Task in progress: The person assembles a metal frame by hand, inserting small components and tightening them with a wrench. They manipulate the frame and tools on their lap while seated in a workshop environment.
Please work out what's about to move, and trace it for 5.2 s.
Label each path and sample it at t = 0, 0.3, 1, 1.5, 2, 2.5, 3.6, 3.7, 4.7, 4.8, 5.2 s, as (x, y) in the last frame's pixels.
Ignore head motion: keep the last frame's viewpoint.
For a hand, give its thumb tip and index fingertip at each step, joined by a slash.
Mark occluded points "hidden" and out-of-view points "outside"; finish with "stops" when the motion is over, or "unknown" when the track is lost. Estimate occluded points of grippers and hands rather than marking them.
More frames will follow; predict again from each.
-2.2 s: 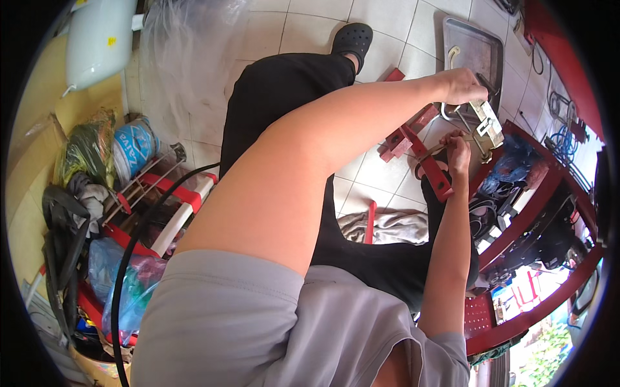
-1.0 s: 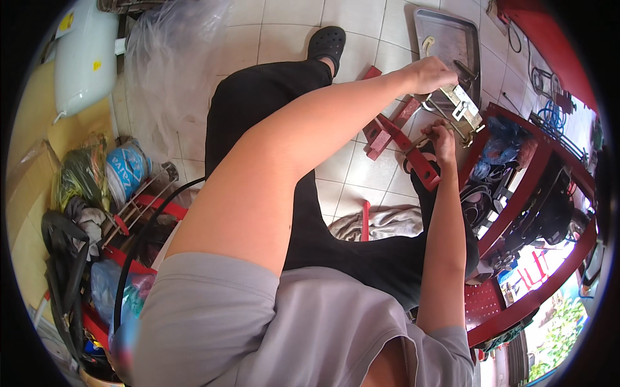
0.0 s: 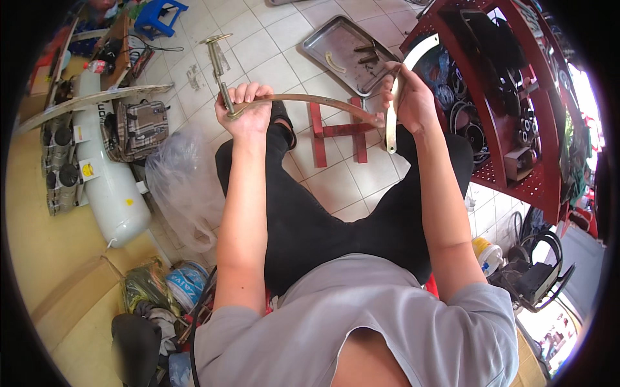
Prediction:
brass-coloured metal frame with curved arm: (229, 97) (269, 94) (338, 170) (328, 180) (321, 176) (324, 174) (326, 167) (325, 167) (305, 70) (305, 70) (295, 68)
curved flat metal strip: (397, 82) (386, 92) (341, 116) (336, 116) (350, 143) (350, 139) (348, 135) (348, 135) (311, 46) (315, 49) (305, 56)
left hand: (222, 92)/(233, 106) (236, 98)/(247, 105) (329, 156)/(323, 133) (335, 165)/(331, 161) (315, 155)/(323, 158) (324, 145)/(326, 162) (326, 133)/(323, 151) (322, 134)/(321, 152) (302, 50)/(292, 64) (299, 58)/(290, 68) (288, 61)/(276, 66)
right hand: (404, 67)/(386, 67) (374, 89)/(360, 96) (319, 138)/(317, 148) (322, 142)/(323, 156) (360, 142)/(359, 133) (363, 140)/(369, 137) (358, 142)/(365, 137) (357, 142)/(365, 137) (391, 63)/(395, 60) (391, 75)/(394, 74) (378, 75)/(377, 75)

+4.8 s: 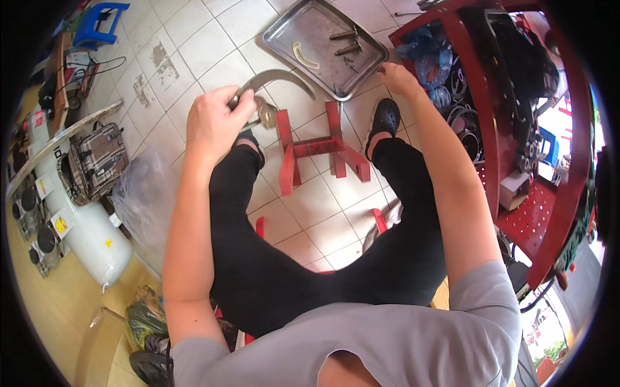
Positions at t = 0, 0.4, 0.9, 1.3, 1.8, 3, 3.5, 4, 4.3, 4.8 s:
brass-coloured metal frame with curved arm: (260, 112) (242, 119) (242, 124) (257, 156) (250, 257) (269, 311) (266, 298) (274, 296) (277, 298) (287, 297)
curved flat metal strip: (271, 75) (258, 86) (254, 91) (261, 104) (359, 259) (368, 315) (365, 308) (371, 303) (370, 301) (363, 297)
small metal bolt: hidden hidden hidden (253, 98) (238, 258) (272, 316) hidden hidden hidden hidden
left hand: (248, 95)/(237, 110) (231, 109)/(214, 121) (229, 117)/(213, 125) (237, 128)/(227, 143) (223, 221)/(242, 224) (249, 298)/(263, 272) (252, 270)/(258, 264) (257, 268)/(263, 270) (234, 268)/(269, 266) (254, 270)/(283, 250)
right hand: (377, 73)/(381, 70) (358, 66)/(357, 65) (354, 63)/(357, 58) (267, 98)/(262, 86) (251, 272)/(240, 246) (289, 326)/(280, 305) (287, 307)/(285, 291) (279, 301)/(290, 288) (284, 301)/(295, 291) (291, 306)/(296, 290)

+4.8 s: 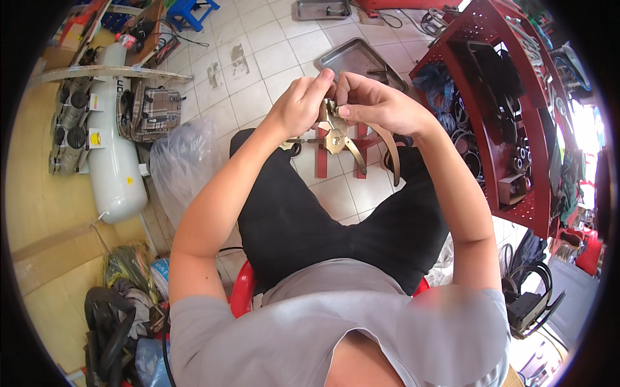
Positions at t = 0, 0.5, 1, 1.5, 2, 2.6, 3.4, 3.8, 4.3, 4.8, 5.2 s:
brass-coloured metal frame with curved arm: (329, 131) (335, 125) (333, 116) (330, 104) (343, 70) (368, 62) (374, 67) (360, 63) (364, 69) (357, 73) (324, 59)
curved flat metal strip: (385, 135) (381, 142) (377, 148) (347, 163) (339, 106) (327, 70) (328, 43) (333, 52) (335, 65) (325, 60) (292, 49)
left hand: (329, 69)/(333, 105) (323, 61)/(324, 92) (325, 59)/(324, 84) (322, 123)/(311, 106) (349, 100)/(336, 67) (329, 69)/(334, 48) (332, 46)/(333, 34) (339, 54)/(337, 44) (346, 66)/(344, 53) (331, 59)/(326, 52) (296, 47)/(293, 43)
right hand: (338, 110)/(342, 108) (339, 99)/(342, 103) (333, 98)/(341, 110) (328, 106)/(336, 113) (338, 71)/(344, 82) (341, 51)/(342, 60) (342, 55)/(343, 56) (354, 73)/(364, 69) (363, 73)/(371, 80) (342, 63)/(349, 60) (384, 78)/(386, 77)

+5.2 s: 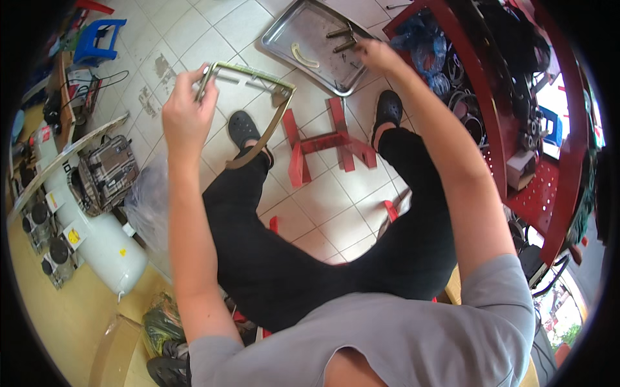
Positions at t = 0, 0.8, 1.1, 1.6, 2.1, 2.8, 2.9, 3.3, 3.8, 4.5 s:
brass-coloured metal frame with curved arm: (257, 79) (227, 91) (249, 63) (335, 93) (356, 149) (367, 165) (368, 166) (402, 189) (350, 179) (334, 155)
curved flat metal strip: (203, 85) (177, 91) (193, 77) (267, 104) (304, 163) (319, 175) (329, 180) (332, 204) (290, 206) (290, 174)
left hand: (208, 81)/(200, 75) (179, 93)/(171, 84) (198, 72)/(192, 64) (276, 99)/(258, 97) (312, 156)/(297, 151) (329, 170)/(312, 163) (337, 176)/(321, 168) (344, 201)/(338, 191) (304, 198)/(289, 197) (300, 169)/(287, 164)
right hand: (352, 52)/(353, 47) (334, 78)/(340, 74) (345, 31)/(351, 27) (299, 99)/(292, 91) (323, 153)/(316, 146) (339, 155)/(329, 154) (345, 160)/(335, 158) (376, 190)/(360, 182) (316, 190)/(303, 191) (301, 159)/(292, 160)

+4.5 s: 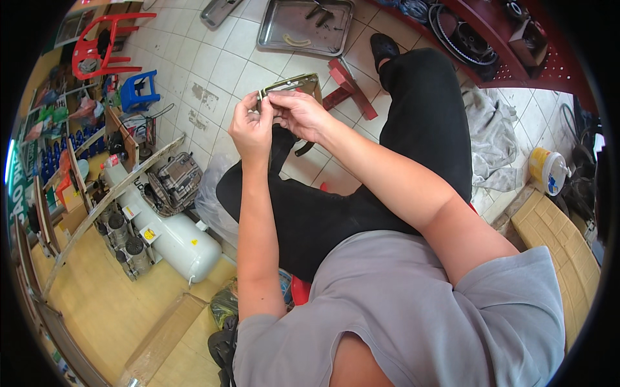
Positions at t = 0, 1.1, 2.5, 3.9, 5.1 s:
brass-coloured metal frame with curved arm: (294, 82) (286, 90) (286, 94) stops
curved flat metal strip: (262, 104) (257, 150) (257, 155) stops
left hand: (266, 98)/(258, 99) (250, 109)/(243, 108) (248, 115)/(241, 115) stops
right hand: (270, 93)/(265, 97) (256, 104)/(253, 111) (253, 106)/(252, 113) (253, 110)/(252, 113) (265, 115)/(255, 114)

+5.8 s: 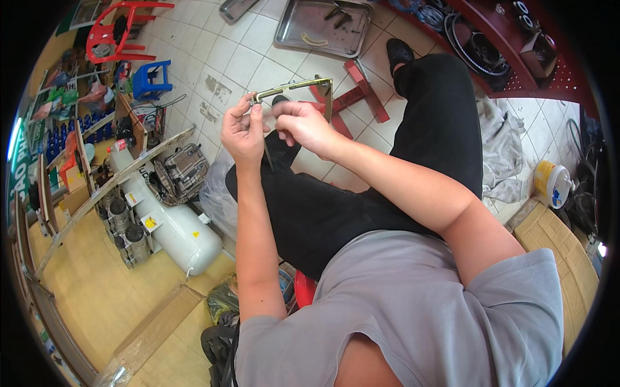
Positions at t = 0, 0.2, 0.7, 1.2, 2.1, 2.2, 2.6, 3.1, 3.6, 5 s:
brass-coloured metal frame with curved arm: (295, 86) (285, 87) (288, 71) (300, 59) (302, 46) (304, 48) (307, 46) (308, 52) (308, 60) (286, 66)
curved flat metal strip: (266, 147) (264, 151) (264, 134) (261, 85) (275, 104) (276, 106) (274, 89) (272, 82) (271, 71) (248, 83)
small metal bolt: (254, 101) hidden hidden hidden (258, 73) (261, 74) hidden hidden hidden hidden
left hand: (256, 107)/(250, 107) (251, 108)/(244, 108) (257, 103)/(245, 99) (268, 89)/(256, 84) (256, 80)/(260, 74) (256, 81)/(262, 78) (286, 83)/(267, 77) (276, 75)/(266, 72) (275, 68)/(267, 64) (254, 85)/(241, 76)
right hand: (280, 122)/(269, 128) (293, 87)/(300, 64) (303, 68)/(316, 62) (321, 57)/(330, 56) (328, 34)/(331, 32) (331, 37)/(333, 36) (334, 38)/(340, 40) (330, 59)/(338, 51) (284, 74)/(287, 74) (262, 78)/(256, 80)

